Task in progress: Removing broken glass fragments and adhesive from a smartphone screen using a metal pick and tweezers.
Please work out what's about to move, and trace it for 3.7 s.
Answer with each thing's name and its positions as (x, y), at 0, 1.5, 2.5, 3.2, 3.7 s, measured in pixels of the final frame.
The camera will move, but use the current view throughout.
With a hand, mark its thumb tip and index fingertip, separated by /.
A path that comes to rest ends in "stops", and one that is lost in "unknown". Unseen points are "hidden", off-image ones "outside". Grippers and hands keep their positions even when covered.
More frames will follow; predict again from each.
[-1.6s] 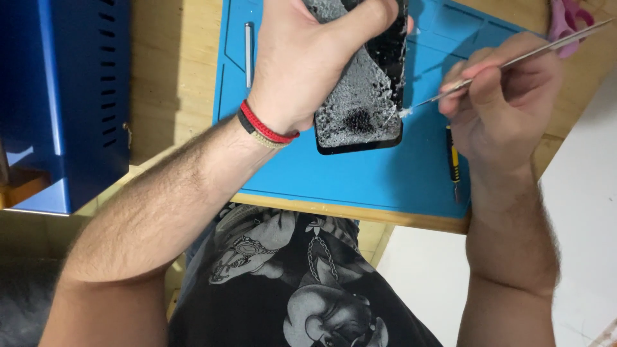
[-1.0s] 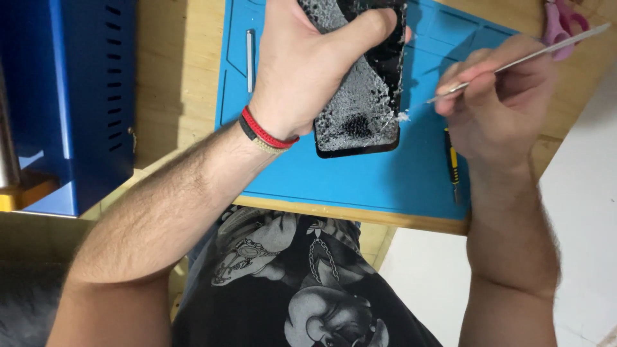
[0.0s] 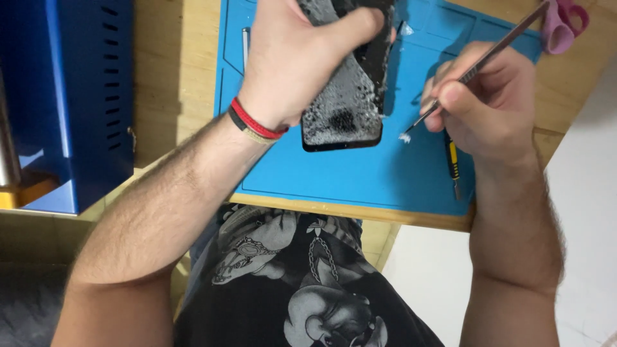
smartphone with shattered screen: (347, 60) (357, 49) (356, 64) (346, 59) (348, 59)
slim metal scalpel pick: (479, 66) (493, 89) (473, 98) (475, 80) (481, 80)
left hand: (374, 17)/(352, 14) (394, 19)/(397, 32) (390, 38)/(362, 30) (376, 8)/(358, 24) (375, 8)/(349, 36)
right hand: (443, 89)/(441, 92) (458, 88)/(466, 78) (433, 102)/(443, 102) (444, 81)/(450, 86) (450, 80)/(454, 84)

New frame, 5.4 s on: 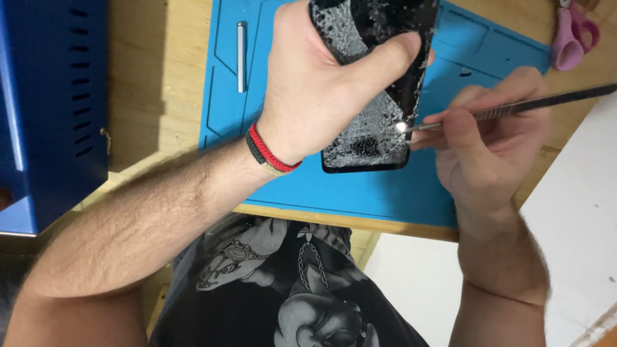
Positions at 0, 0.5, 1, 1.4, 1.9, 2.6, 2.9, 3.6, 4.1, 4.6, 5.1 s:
smartphone with shattered screen: (371, 75) (376, 86) (380, 92) (373, 70) (361, 50) (353, 53) (355, 55) (360, 56) (383, 66) (386, 69) (400, 81)
slim metal scalpel pick: (509, 108) (500, 110) (487, 108) (502, 119) (493, 193) (451, 180) (448, 183) outside (495, 135) (547, 110) (498, 128)
left hand: (413, 32)/(407, 47) (414, 53)/(401, 33) (410, 65)/(389, 60) (403, 41)/(351, 59) (403, 6)/(344, 43) (385, 3)/(379, 18) (388, 5)/(373, 34) (396, 8)/(387, 33) (417, 47)/(361, 81) (421, 51)/(409, 71) (442, 69)/(444, 80)
right hand: (455, 107)/(474, 106) (433, 125)/(458, 118) (434, 134)/(448, 119) (430, 120)/(457, 119) (421, 153)/(435, 158) (421, 133)/(435, 150) (418, 136)/(430, 155) outside (455, 103)/(452, 116) (498, 133)/(503, 107) (464, 121)/(457, 133)

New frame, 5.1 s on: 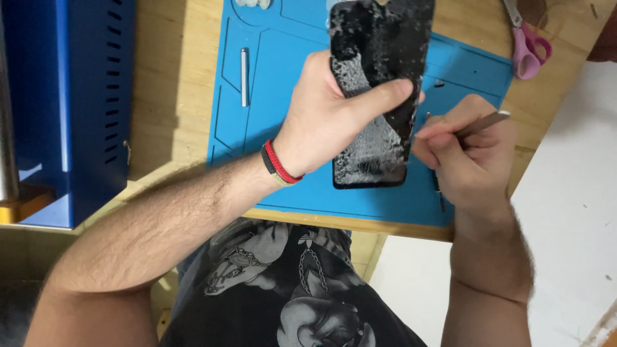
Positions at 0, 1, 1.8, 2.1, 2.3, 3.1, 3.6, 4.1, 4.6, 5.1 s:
smartphone with shattered screen: (377, 94) (370, 88) (358, 81) (363, 85) (363, 87) (368, 87) (380, 97) (372, 96) (349, 88) (360, 77)
slim metal scalpel pick: (467, 132) (482, 146) (447, 157) (482, 145) (483, 140) (510, 143) (484, 173) (447, 184) (497, 171) (550, 158)
left hand: (409, 83)/(413, 92) (404, 82)/(409, 92) (390, 71)/(396, 78) (394, 78)/(403, 81) (398, 79)/(407, 80) (402, 75)/(409, 77) (415, 86)/(423, 88) (407, 92)/(414, 97) (381, 74)/(384, 77) (392, 68)/(392, 69)
right hand: (437, 127)/(433, 138) (445, 130)/(436, 146) (422, 167)/(416, 142) (442, 134)/(436, 170) (454, 128)/(428, 117) (490, 147)/(451, 166) (424, 134)/(468, 178) (423, 140)/(443, 192) (546, 80)/(549, 150) outside/(531, 126)

